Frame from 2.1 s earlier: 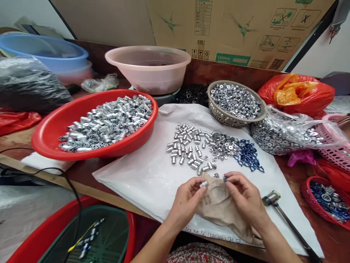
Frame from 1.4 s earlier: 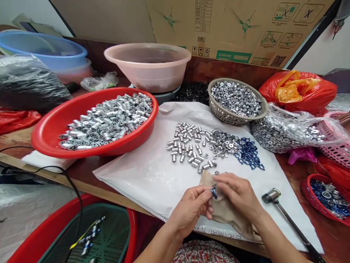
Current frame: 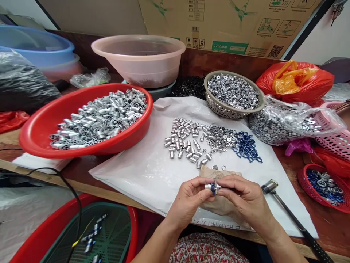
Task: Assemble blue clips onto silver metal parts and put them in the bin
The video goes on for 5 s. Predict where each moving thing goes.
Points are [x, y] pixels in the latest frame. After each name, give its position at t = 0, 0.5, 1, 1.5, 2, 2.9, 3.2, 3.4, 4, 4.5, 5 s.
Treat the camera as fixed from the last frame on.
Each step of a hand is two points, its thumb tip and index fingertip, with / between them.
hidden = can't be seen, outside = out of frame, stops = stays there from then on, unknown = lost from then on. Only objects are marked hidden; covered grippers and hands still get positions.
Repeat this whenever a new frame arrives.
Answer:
small hammer with black handle: [291, 215] [291, 215] [291, 215] [291, 215] [291, 215] [291, 215] [291, 215] [291, 215] [269, 208] [246, 202] [287, 207]
silver metal cylinder: [209, 188] [206, 178] [209, 177] [214, 185] [215, 188] [214, 189] [214, 188] [216, 187] [217, 183] [215, 183] [204, 186]
blue clip: [214, 188] [207, 180] [210, 181] [217, 190] [212, 188] [209, 190] [210, 188] [212, 187] [215, 184] [212, 184] hidden
round silver end cap: hidden [224, 167] [213, 174] [217, 184] [221, 186] [220, 187] [221, 187] [222, 187] [219, 182] [216, 182] [204, 184]
left hand: [215, 190]/[216, 182] [209, 177]/[211, 171] [212, 177]/[212, 171] [219, 186]/[217, 180] [220, 192]/[216, 184] [222, 195]/[217, 186] [223, 192]/[219, 185] [222, 188]/[222, 186] [215, 187]/[219, 170] [214, 188]/[218, 169] [199, 190]/[205, 176]
right hand: [220, 190]/[214, 183] [223, 169]/[218, 168] [220, 172]/[216, 167] [222, 187]/[217, 181] [225, 189]/[220, 181] [221, 189]/[220, 184] [223, 192]/[219, 186] [231, 197]/[223, 187] [266, 215]/[256, 199] [251, 208]/[245, 186] [267, 171]/[264, 167]

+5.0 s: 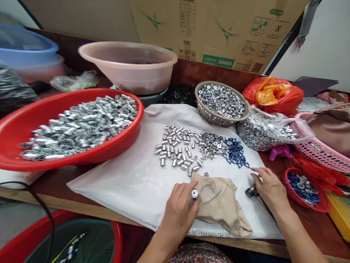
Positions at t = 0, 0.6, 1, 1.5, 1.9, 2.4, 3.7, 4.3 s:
silver metal cylinder: [194, 194] [20, 261] stops
silver metal cylinder: hidden hidden [189, 168] [204, 183] [202, 181] [204, 200] [202, 178] [205, 185]
blue clip: hidden [224, 167] [201, 164] [208, 182] [207, 185] [206, 195] [204, 180] [205, 187]
round silver end cap: hidden hidden hidden hidden hidden hidden [211, 176] [209, 183]
left hand: [189, 199]/[195, 184] [187, 177]/[193, 175] [185, 176]/[194, 172] [206, 183]/[211, 184] [208, 180]/[210, 182] [206, 193]/[212, 181] [207, 181]/[207, 175] [208, 189]/[208, 183]
right hand: [254, 176]/[252, 173] [226, 169]/[224, 166] [206, 168]/[199, 170] [210, 184]/[203, 176] [212, 188]/[205, 178] [210, 198]/[202, 188] [211, 180]/[208, 173] [211, 185]/[206, 180]

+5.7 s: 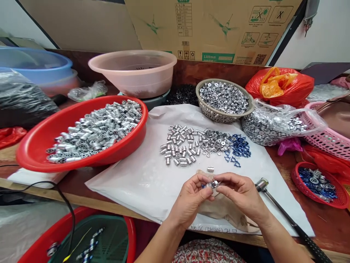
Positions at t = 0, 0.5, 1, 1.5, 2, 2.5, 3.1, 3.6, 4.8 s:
small hammer with black handle: [282, 210] [282, 210] [281, 211] [285, 216] [250, 202] [229, 201] [246, 197] [267, 193] [267, 193]
beige cloth pad: [221, 206] [221, 206] [221, 206] [223, 199] [216, 196] stops
silver metal cylinder: [211, 186] [211, 192] [214, 187] [211, 181] [211, 181] [210, 181] [187, 189] hidden hidden
blue clip: [205, 186] [206, 192] [212, 190] [207, 183] [208, 183] [207, 183] hidden hidden hidden
silver metal cylinder: [210, 169] [210, 169] [210, 169] [210, 169] [210, 169] [210, 169] [210, 169] [208, 167] [203, 185]
blue clip: hidden hidden hidden hidden hidden hidden hidden [237, 164] [206, 185]
round silver end cap: [215, 184] [215, 192] [215, 185] [211, 179] [212, 180] [211, 180] [188, 188] hidden hidden
left hand: [215, 188]/[211, 182] [217, 195]/[212, 190] [213, 191]/[219, 184] [213, 185]/[217, 179] [210, 186]/[212, 170] [211, 187]/[210, 168] [182, 194]/[185, 180] [202, 170]/[205, 171] [207, 183]/[207, 188]
right hand: [216, 189]/[212, 180] [215, 196]/[210, 189] [262, 213]/[268, 192] [233, 207]/[231, 184] [256, 209]/[246, 192] [240, 211]/[230, 186] [243, 171]/[243, 171] [236, 165]/[237, 168] [208, 188]/[202, 182]

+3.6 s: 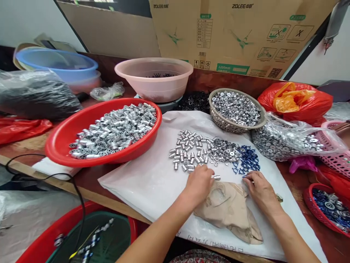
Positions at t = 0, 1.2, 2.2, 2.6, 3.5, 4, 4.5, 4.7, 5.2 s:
silver metal cylinder: [216, 178] [212, 197] [207, 186] [216, 189] [215, 195] [204, 180] [218, 190] [221, 196] [223, 202]
blue clip: [244, 178] [215, 197] [209, 186] [217, 190] [219, 197] [207, 182] [214, 191] [217, 195] [219, 202]
round silver end cap: hidden hidden hidden hidden hidden [216, 161] [222, 189] [226, 194] [227, 200]
left hand: [209, 180]/[212, 181] [217, 196]/[215, 201] [211, 187]/[211, 183] [220, 190]/[219, 186] [221, 193]/[221, 193] [207, 179]/[207, 175] [223, 192]/[221, 186] [226, 199]/[221, 192] [231, 208]/[223, 198]
right hand: [244, 178]/[244, 181] [217, 201]/[211, 193] [202, 155]/[197, 152] [223, 188]/[217, 180] [225, 198]/[216, 191] [214, 166]/[212, 163] [227, 192]/[223, 184] [230, 197]/[223, 188] [231, 203]/[224, 193]

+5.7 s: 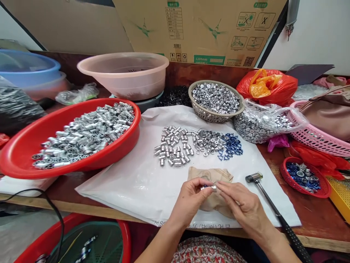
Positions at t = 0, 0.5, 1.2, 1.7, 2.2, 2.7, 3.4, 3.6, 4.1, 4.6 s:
small hammer with black handle: [273, 207] [241, 198] [264, 194] [268, 194] stops
silver metal cylinder: [209, 188] [208, 182] [207, 183] [137, 218] hidden hidden hidden hidden hidden hidden
silver metal cylinder: hidden hidden hidden hidden [188, 152] [190, 167] [197, 173] [194, 172] [189, 171] [194, 172]
blue clip: hidden hidden hidden [221, 158] [223, 160] [207, 168] [198, 173] [196, 172] [190, 172] [195, 173]
round silver end cap: [214, 188] [209, 181] [208, 182] [137, 217] hidden hidden hidden hidden hidden hidden
left hand: [213, 187]/[213, 185] [207, 186]/[212, 173] [205, 188]/[210, 174] [140, 218]/[145, 209] [187, 164]/[191, 163] [189, 169]/[194, 165] [197, 169]/[199, 173] [195, 169]/[196, 171] [190, 170]/[193, 166] [196, 172]/[198, 168]
right hand: [228, 193]/[220, 182] [248, 206]/[239, 191] [265, 204]/[261, 189] [223, 159]/[223, 160] [222, 163]/[223, 162] [208, 172]/[204, 165] [206, 155]/[202, 157] [206, 156]/[201, 157] [207, 155]/[204, 153] [205, 172]/[197, 165]

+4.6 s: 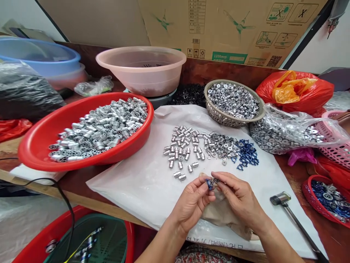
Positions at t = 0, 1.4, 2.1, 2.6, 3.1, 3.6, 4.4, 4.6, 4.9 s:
small hammer with black handle: [298, 225] [298, 225] [298, 225] [298, 225] [298, 225] [298, 224] [242, 212] [280, 214] hidden
silver metal cylinder: [208, 183] [213, 186] [220, 185] [223, 189] [223, 191] [216, 189] [216, 189] [217, 188] [213, 192]
blue clip: [210, 184] [216, 190] [219, 189] [222, 194] [221, 196] [214, 192] [213, 192] [214, 191] [210, 194]
round silver end cap: hidden hidden [222, 184] [225, 187] [225, 190] [217, 188] [217, 188] [218, 188] [214, 191]
left hand: [212, 184]/[212, 179] [219, 184]/[219, 181] [222, 185]/[219, 181] [225, 189]/[221, 185] [225, 190]/[223, 186] [216, 193]/[223, 186] [218, 195]/[220, 177] [215, 195]/[219, 178] [211, 196]/[217, 183]
right hand: [220, 184]/[211, 175] [220, 188]/[214, 185] [225, 187]/[221, 178] [225, 190]/[225, 182] [226, 192]/[224, 187] [287, 217]/[290, 212] [244, 213]/[236, 191] [273, 215]/[269, 205] [258, 185]/[258, 183]

